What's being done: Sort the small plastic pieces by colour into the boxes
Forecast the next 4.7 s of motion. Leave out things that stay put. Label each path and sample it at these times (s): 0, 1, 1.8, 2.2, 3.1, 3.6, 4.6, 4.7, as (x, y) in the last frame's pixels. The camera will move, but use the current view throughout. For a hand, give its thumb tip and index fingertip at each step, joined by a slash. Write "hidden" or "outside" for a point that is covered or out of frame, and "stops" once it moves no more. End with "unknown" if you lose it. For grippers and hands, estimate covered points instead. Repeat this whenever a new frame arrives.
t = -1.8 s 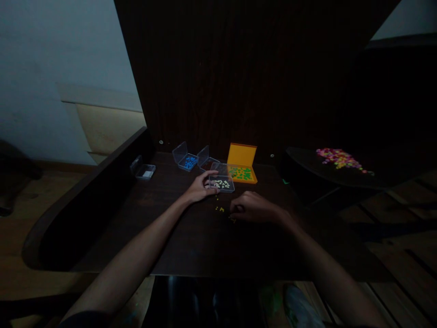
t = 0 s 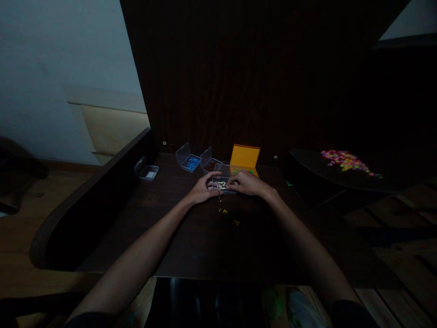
clear box of white pieces: (219, 184) (216, 176) (168, 182) (171, 184) (169, 166) (181, 163) (193, 165) (193, 165)
clear box of blue pieces: (191, 163) (191, 163) (191, 163) (191, 163) (191, 163) (197, 163) (211, 165) (211, 165)
clear box of dark red pieces: (213, 165) (213, 165) (213, 165) (213, 165) (213, 165) (215, 167) (227, 166) (227, 166)
left hand: (223, 195)/(222, 174) (216, 184)/(199, 176) (174, 188)/(160, 192) (176, 193)/(157, 204) (176, 176)/(173, 174) (184, 172)/(180, 171) (195, 182)/(191, 179) (183, 182)/(177, 176)
right hand: (229, 188)/(227, 189) (240, 192)/(247, 204) (239, 195)/(244, 205) stops

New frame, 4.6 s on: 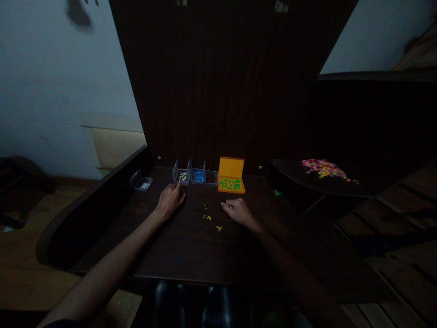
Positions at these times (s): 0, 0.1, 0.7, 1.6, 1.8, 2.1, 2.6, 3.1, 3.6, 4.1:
clear box with white label: (143, 184) (143, 184) (144, 184) (213, 193) (219, 202) (219, 203) (211, 194) stops
left hand: (184, 192)/(182, 188) (173, 191)/(168, 186) (151, 189)/(146, 185) (206, 203)/(208, 201) (210, 210)/(213, 209) (211, 210)/(215, 195) (208, 203)/(206, 181) stops
right hand: (222, 203)/(230, 213) (222, 204)/(230, 213) (221, 204)/(228, 212) (225, 196)/(226, 185) (224, 195)/(221, 190) (225, 193)/(221, 196) (223, 195)/(219, 194) (222, 233)/(218, 225) (219, 230)/(215, 229) (220, 227)/(218, 225)

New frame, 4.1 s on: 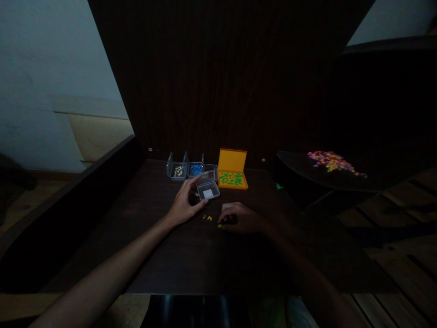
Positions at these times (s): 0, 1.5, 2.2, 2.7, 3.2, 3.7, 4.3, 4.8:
clear box with white label: (209, 190) (220, 210) (222, 206) (214, 198) (212, 198) (206, 190) stops
small yellow plastic pieces: (220, 226) (223, 208) (222, 205) (216, 197) (213, 198) (207, 190) stops
left hand: (207, 200)/(201, 176) (218, 220)/(220, 191) (218, 217)/(217, 189) (213, 207)/(207, 181) (212, 207)/(212, 186) (208, 200)/(204, 181) stops
right hand: (222, 229)/(219, 226) (225, 211)/(225, 210) (226, 201)/(225, 204) (224, 198)/(220, 191) (221, 200)/(219, 192) (214, 216)/(215, 215) (213, 222)/(213, 223) (215, 222)/(212, 222)

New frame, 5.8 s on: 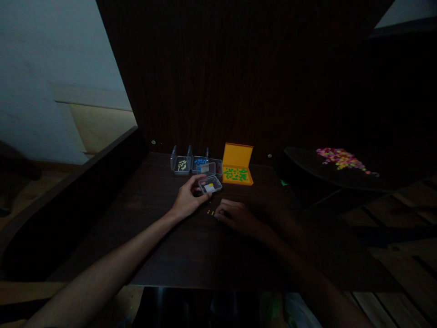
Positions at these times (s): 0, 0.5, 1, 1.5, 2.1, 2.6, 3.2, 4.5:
clear box with white label: (210, 185) (211, 186) (211, 185) (211, 186) (212, 188) (213, 189) (224, 203) (211, 185)
small yellow plastic piece: (216, 216) (218, 218) (218, 219) (218, 219) (218, 222) (220, 211) (227, 200) hidden
left hand: (211, 194)/(207, 177) (211, 195)/(207, 177) (211, 194)/(207, 177) (213, 195)/(209, 177) (214, 197)/(210, 180) (215, 198)/(212, 180) (223, 214)/(224, 193) (213, 196)/(208, 179)
right hand: (217, 216)/(217, 217) (218, 216)/(216, 217) (222, 216)/(218, 218) (221, 221)/(218, 221) (220, 224)/(218, 223) (222, 212)/(221, 214) (228, 199)/(226, 201) (215, 212)/(210, 211)

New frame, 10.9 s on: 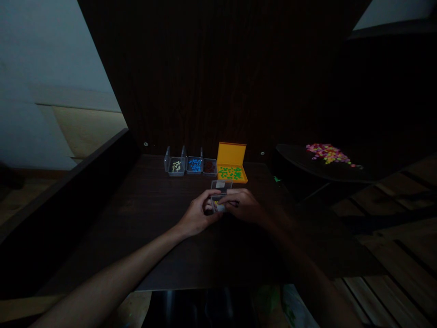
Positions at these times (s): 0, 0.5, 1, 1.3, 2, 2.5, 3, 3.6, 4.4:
clear box with white label: (219, 202) (218, 201) (205, 185) stops
left hand: (225, 215)/(222, 195) (223, 214)/(221, 193) (207, 195)/(202, 178) stops
right hand: (225, 204)/(218, 206) (225, 201)/(216, 200) (223, 198)/(217, 197) (207, 204)/(204, 196) (213, 208)/(209, 207) (210, 207)/(208, 205) (210, 209)/(207, 207) (213, 210)/(209, 206) (209, 208)/(208, 208)

